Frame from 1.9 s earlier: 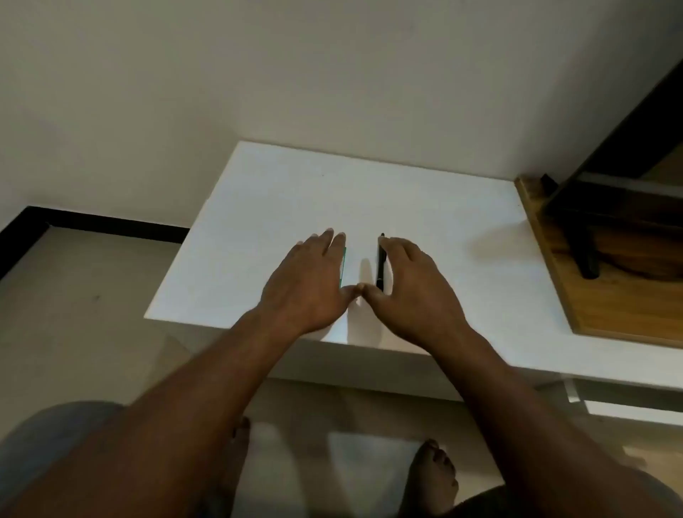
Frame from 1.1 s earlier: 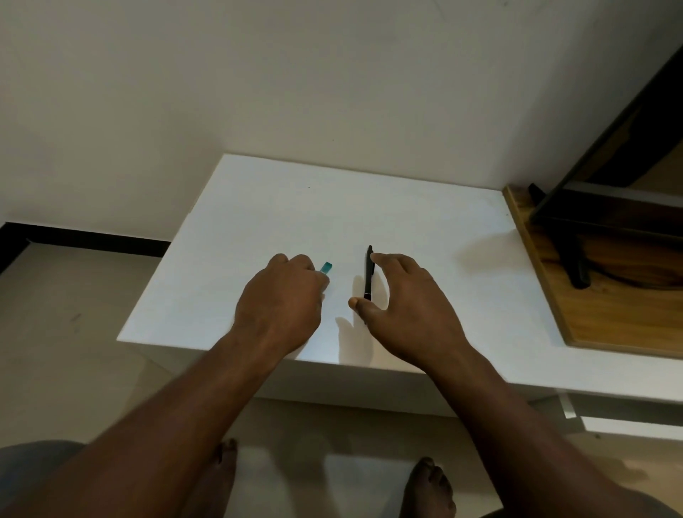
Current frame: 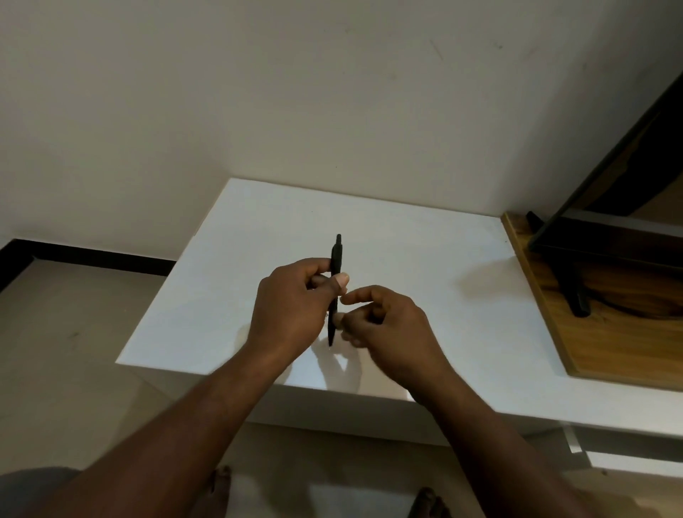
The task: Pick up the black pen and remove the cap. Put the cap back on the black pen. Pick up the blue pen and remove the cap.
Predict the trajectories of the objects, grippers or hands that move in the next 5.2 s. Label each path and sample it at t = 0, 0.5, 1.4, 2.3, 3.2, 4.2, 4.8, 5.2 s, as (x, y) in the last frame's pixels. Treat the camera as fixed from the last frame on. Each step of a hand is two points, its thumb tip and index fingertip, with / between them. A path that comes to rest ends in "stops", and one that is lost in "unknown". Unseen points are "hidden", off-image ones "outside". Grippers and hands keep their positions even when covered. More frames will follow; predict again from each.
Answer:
black mechanical pencil: (334, 290) (337, 291) (328, 298) (332, 299) (328, 305) (346, 306) (356, 329) (346, 328)
small black pencil cap: (338, 238) (380, 278) hidden hidden hidden hidden hidden hidden
left hand: (341, 271)/(335, 259) (351, 283)/(360, 263) (342, 290)/(350, 277) (345, 291)/(351, 275) (340, 295)/(334, 291) (354, 304)/(349, 290) (324, 302)/(314, 274) (320, 310)/(310, 291)
right hand: (345, 307)/(347, 298) (389, 268)/(383, 279) (402, 301)/(399, 298) (381, 284)/(378, 291) (389, 297)/(388, 296) (351, 292)/(352, 314) (350, 299)/(362, 316) (343, 307)/(369, 307)

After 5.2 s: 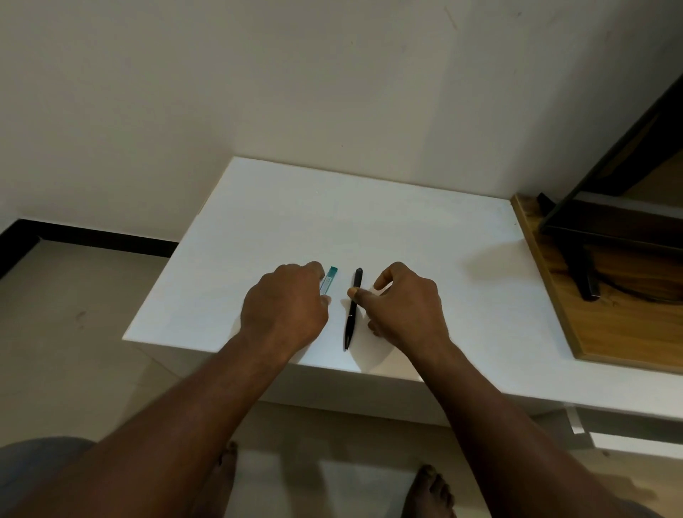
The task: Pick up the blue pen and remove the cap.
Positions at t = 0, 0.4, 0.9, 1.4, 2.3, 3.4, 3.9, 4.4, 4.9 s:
black mechanical pencil: (352, 309) (346, 307) (352, 312) (352, 307) (362, 296) stops
teal pencil lead case: (327, 284) (324, 288) (320, 284) (321, 285) (320, 278) (358, 276) (353, 278) (355, 265) (358, 268)
teal lead case cap: (333, 271) (331, 273) (323, 270) (323, 271) (321, 271) (364, 265) (385, 265) (405, 264) hidden
left hand: (326, 290)/(315, 271) (324, 293)/(313, 274) (321, 290)/(307, 270) (323, 292)/(309, 268) (317, 291)/(305, 285) (361, 280)/(356, 284) (358, 281)/(350, 279) (347, 266)/(358, 263) (343, 266)/(354, 256)
right hand: (349, 287)/(375, 288) (342, 297)/(366, 288) (348, 299)/(364, 286) (338, 311)/(358, 288) (349, 298)/(372, 293) (371, 256)/(370, 259) (411, 243)/(403, 238) (404, 252)/(401, 257) (374, 258)/(361, 272)

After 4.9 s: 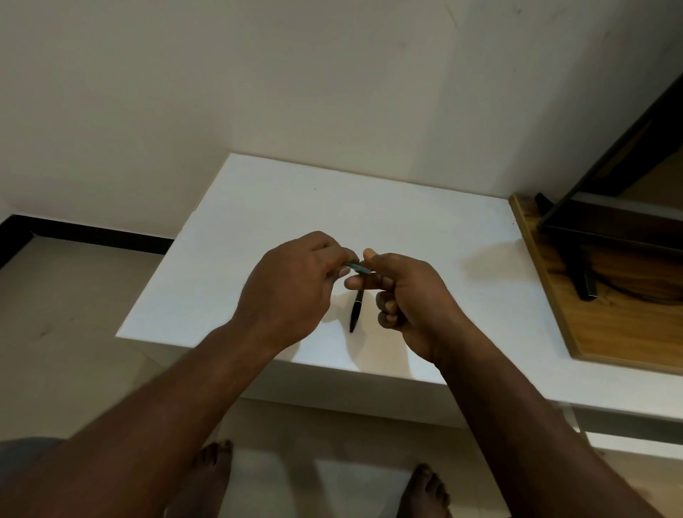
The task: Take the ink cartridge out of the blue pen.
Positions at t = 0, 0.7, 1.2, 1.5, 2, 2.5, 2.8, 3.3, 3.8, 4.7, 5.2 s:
teal pencil lead case: (354, 266) (337, 258) (331, 248) (331, 248) (332, 240) (329, 246) (328, 245) (331, 246) (328, 245) (321, 248) (323, 249)
thin pencil lead: hidden hidden hidden hidden hidden hidden hidden hidden (358, 254) (375, 244) (366, 245)
left hand: (340, 264)/(350, 253) (322, 245)/(320, 231) (312, 236)/(309, 222) (312, 235)/(305, 222) (311, 229)/(312, 214) (308, 236)/(309, 230) (304, 234)/(306, 231) (308, 234)/(308, 229) (307, 234)/(307, 232) (308, 248)/(312, 248) (309, 246)/(313, 247)
right hand: (370, 255)/(358, 270) (368, 259)/(357, 264) (361, 268)/(351, 266) (360, 267)/(351, 264) (362, 263)/(352, 264) (369, 258)/(355, 257) (372, 252)/(354, 261) (363, 264)/(353, 268) (372, 257)/(361, 266) (386, 255)/(377, 256) (387, 252)/(377, 253)

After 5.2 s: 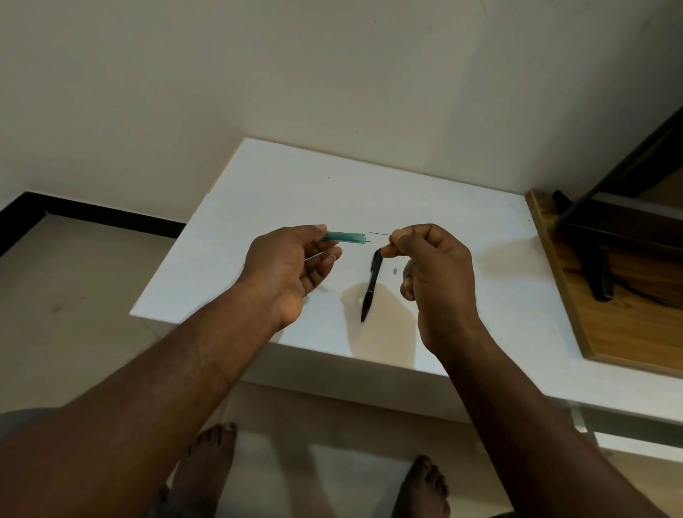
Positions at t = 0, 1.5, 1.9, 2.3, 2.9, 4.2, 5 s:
teal pencil lead case: (338, 236) (343, 236) (348, 233) (352, 233) (322, 218) (344, 235) (344, 235)
thin pencil lead: (382, 234) hidden hidden hidden (379, 233) (365, 236) (321, 300)
left hand: (324, 232)/(327, 234) (325, 228)/(327, 227) (327, 222)/(327, 219) (329, 220)/(330, 215) (308, 211)/(310, 212) (327, 223)/(328, 223) (325, 229)/(326, 230)
right hand: (403, 242)/(393, 242) (382, 245)/(379, 247) (386, 240)/(379, 251) (390, 245)/(381, 254) (402, 244)/(392, 252) (389, 241)/(383, 248) (385, 242)/(369, 254)

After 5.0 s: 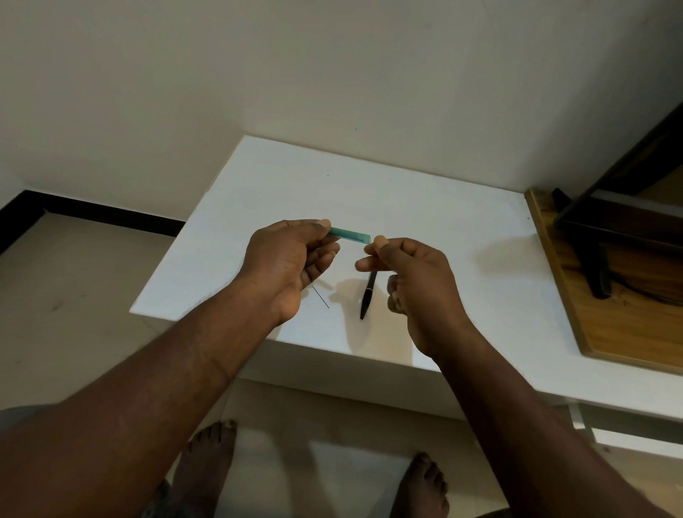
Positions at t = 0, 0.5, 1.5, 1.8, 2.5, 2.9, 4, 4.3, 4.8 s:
teal pencil lead case: (344, 233) (346, 241) (344, 230) (342, 229) (341, 230) (342, 232) (332, 231) (359, 246) (373, 264)
left hand: (324, 226)/(325, 227) (323, 235)/(325, 216) (322, 218)/(325, 196) (320, 216)/(324, 194) (316, 221)/(321, 202) (319, 229)/(322, 217) (314, 240)/(320, 231) (340, 257)/(349, 245) (366, 272)/(378, 255)
right hand: (384, 239)/(369, 251) (378, 253)/(363, 253) (370, 257)/(362, 256) (369, 257)/(360, 256) (369, 251)/(362, 258) (371, 235)/(376, 256) (416, 211)/(407, 240) (405, 223)/(395, 243) (407, 224)/(399, 246)

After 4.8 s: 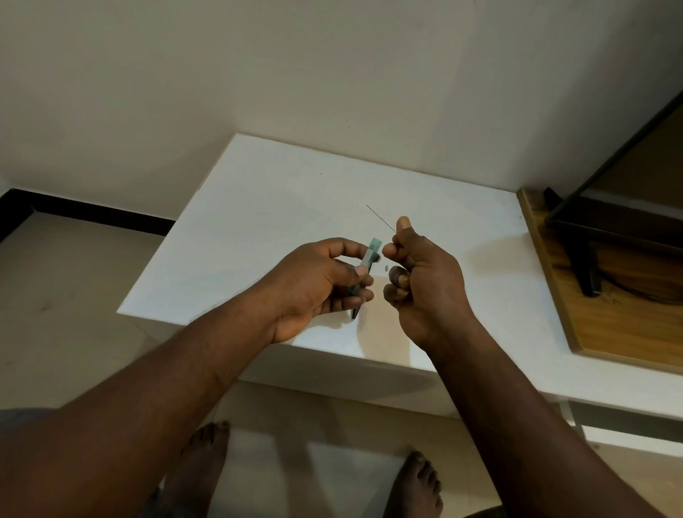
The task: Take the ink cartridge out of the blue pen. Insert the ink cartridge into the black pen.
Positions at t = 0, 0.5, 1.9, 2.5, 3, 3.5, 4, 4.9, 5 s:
black mechanical pencil: (361, 293) (361, 293) (342, 248) (333, 247) (333, 246) (343, 255) (364, 259) (372, 279) (369, 286)
teal pencil lead case: (365, 264) (336, 253) (311, 249) (308, 254) (306, 252) (317, 261) (331, 263) (322, 258) (323, 262)
thin pencil lead: (382, 219) (375, 241) (402, 227) (392, 232) (393, 234) (395, 241) hidden hidden hidden
left hand: (358, 272)/(370, 255) (333, 266)/(343, 251) (334, 246)/(327, 246) (307, 248)/(313, 247) (305, 248)/(313, 246) (318, 255)/(325, 253) (351, 262)/(349, 259) (350, 262)/(344, 268) (346, 268)/(337, 276)
right hand: (398, 224)/(390, 246) (397, 234)/(394, 259) (427, 219)/(421, 246) (417, 221)/(415, 247) (417, 222)/(415, 248) (409, 218)/(413, 245) (404, 207)/(405, 234) (374, 252)/(377, 278) (371, 258)/(375, 286)

